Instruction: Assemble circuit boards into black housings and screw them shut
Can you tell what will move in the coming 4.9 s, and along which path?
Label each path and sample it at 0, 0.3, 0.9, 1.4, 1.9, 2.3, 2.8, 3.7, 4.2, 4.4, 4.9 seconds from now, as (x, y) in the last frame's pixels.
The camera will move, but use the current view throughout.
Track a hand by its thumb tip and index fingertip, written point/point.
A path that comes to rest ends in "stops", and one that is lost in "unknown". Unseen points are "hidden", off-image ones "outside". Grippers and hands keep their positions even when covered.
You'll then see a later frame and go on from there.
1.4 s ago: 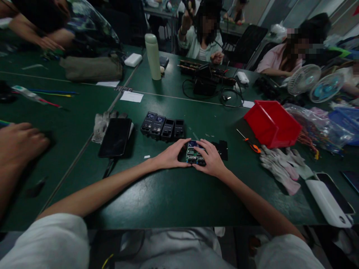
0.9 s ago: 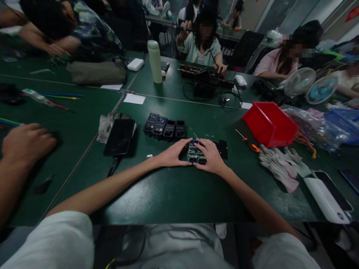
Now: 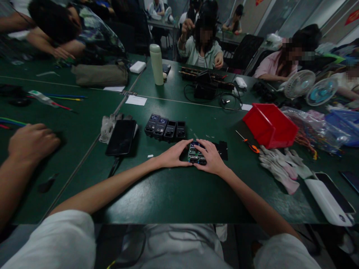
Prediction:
green circuit board with display: (195, 153) (196, 153) (197, 153) (198, 153) (198, 156) (197, 157) (192, 158) (189, 169) (191, 163) stops
black plastic housing: (181, 131) (181, 131) (181, 131) (182, 133) (185, 136) (176, 157) (176, 159) (178, 162) (179, 160) (179, 161) (177, 162)
left hand: (191, 165)/(195, 140) (191, 166)/(195, 140) (187, 152)/(192, 143) (183, 143)/(187, 123) (190, 146)/(185, 124) (178, 150)/(181, 144) (177, 152)/(181, 152) (180, 155)/(184, 152) (182, 157)/(185, 149) (183, 158)/(185, 149) (181, 157)/(184, 152)
right hand: (196, 164)/(194, 145) (195, 164)/(195, 144) (196, 165)/(196, 144) (196, 166)/(197, 145) (197, 166)/(198, 144) (195, 168)/(201, 144) (187, 171)/(198, 143) (187, 185)/(193, 160) (189, 174)/(192, 152) (189, 177)/(190, 156) (186, 180)/(195, 149)

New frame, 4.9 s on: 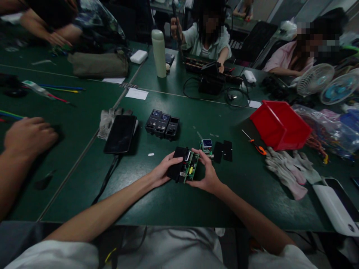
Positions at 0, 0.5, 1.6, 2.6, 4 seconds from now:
green circuit board with display: (191, 166) (192, 165) (191, 166) (188, 159) hidden
black plastic housing: (178, 164) (179, 164) (181, 166) (179, 158) (179, 157)
left hand: (183, 159)/(186, 153) (184, 158)/(187, 153) (188, 164)/(189, 155) (186, 159)/(188, 150) (182, 148)/(190, 150)
right hand: (187, 183)/(199, 151) (191, 178)/(196, 153) (188, 181)/(196, 154) (183, 174)/(192, 144) (187, 164)/(190, 143)

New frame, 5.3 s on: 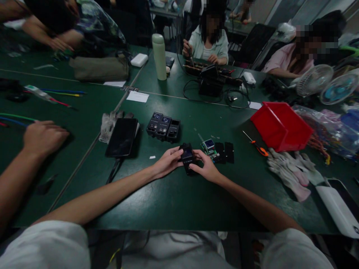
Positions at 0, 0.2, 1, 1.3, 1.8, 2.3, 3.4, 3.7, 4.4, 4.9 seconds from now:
left hand: (184, 151)/(189, 150) (184, 151)/(188, 150) (188, 162)/(191, 150) (189, 163)/(191, 150) (189, 164)/(191, 152) (190, 165)/(191, 154) (186, 156)/(187, 154) (182, 150)/(184, 150) (181, 149)/(182, 149) (184, 157)/(182, 156)
right hand: (189, 166)/(189, 153) (189, 167)/(189, 153) (191, 166)/(193, 153) (191, 165)/(193, 153) (192, 164)/(193, 153) (192, 166)/(195, 156) (192, 165)/(193, 156) (190, 167)/(191, 152) (198, 157)/(199, 145) (203, 155)/(200, 147)

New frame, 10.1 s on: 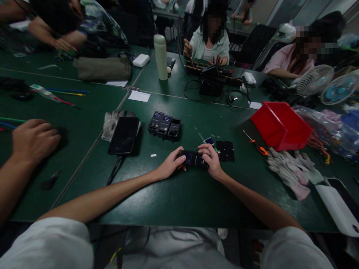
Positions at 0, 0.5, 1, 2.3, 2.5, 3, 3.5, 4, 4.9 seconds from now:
black plastic housing: (194, 159) (194, 159) (194, 159) (193, 162) (193, 161) (191, 159) (189, 152) stops
left hand: (186, 156)/(184, 159) (186, 156)/(184, 158) (186, 156)/(184, 159) (189, 159)/(192, 153) (190, 159)/(192, 154) (187, 154)/(190, 152) (183, 148)/(186, 148) stops
right hand: (202, 154)/(200, 148) (203, 155)/(200, 148) (203, 154)/(200, 148) (202, 157)/(200, 150) (201, 157)/(200, 150) (207, 152)/(199, 149) (207, 151)/(206, 144) (242, 134)/(243, 129) (252, 147)/(256, 144)

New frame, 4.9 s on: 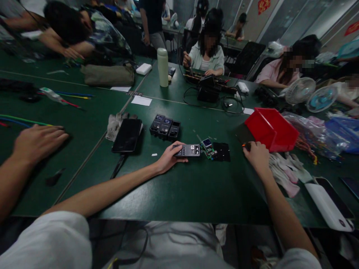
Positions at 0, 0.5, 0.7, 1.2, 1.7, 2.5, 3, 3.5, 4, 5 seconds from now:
black plastic housing: (188, 150) (188, 151) (188, 153) (187, 151) (187, 157) (182, 153) stops
green circuit board with display: (208, 147) (208, 147) (208, 147) (208, 147) (208, 147) (208, 147) (208, 147) (208, 147) (203, 147) (195, 135)
orange and black screwdriver: (248, 146) (246, 143) (214, 155) (201, 165) (205, 160) (193, 167) (198, 158) (206, 152) (203, 138) (197, 151)
left hand: (182, 147)/(186, 147) (185, 149)/(186, 147) (186, 153)/(186, 145) (188, 155)/(186, 147) (188, 157)/(187, 145) (180, 143)/(184, 142) (187, 157)/(188, 143) (187, 155)/(188, 143) (187, 155)/(187, 143) (186, 152)/(185, 141)
right hand: (246, 148)/(249, 145) (246, 141)/(245, 139) (215, 161)/(213, 158) (198, 168)/(198, 161) (204, 164)/(203, 158) (191, 171)/(188, 165) (192, 160)/(196, 162) (201, 152)/(202, 146) (198, 141)/(203, 135) (192, 153)/(194, 151)

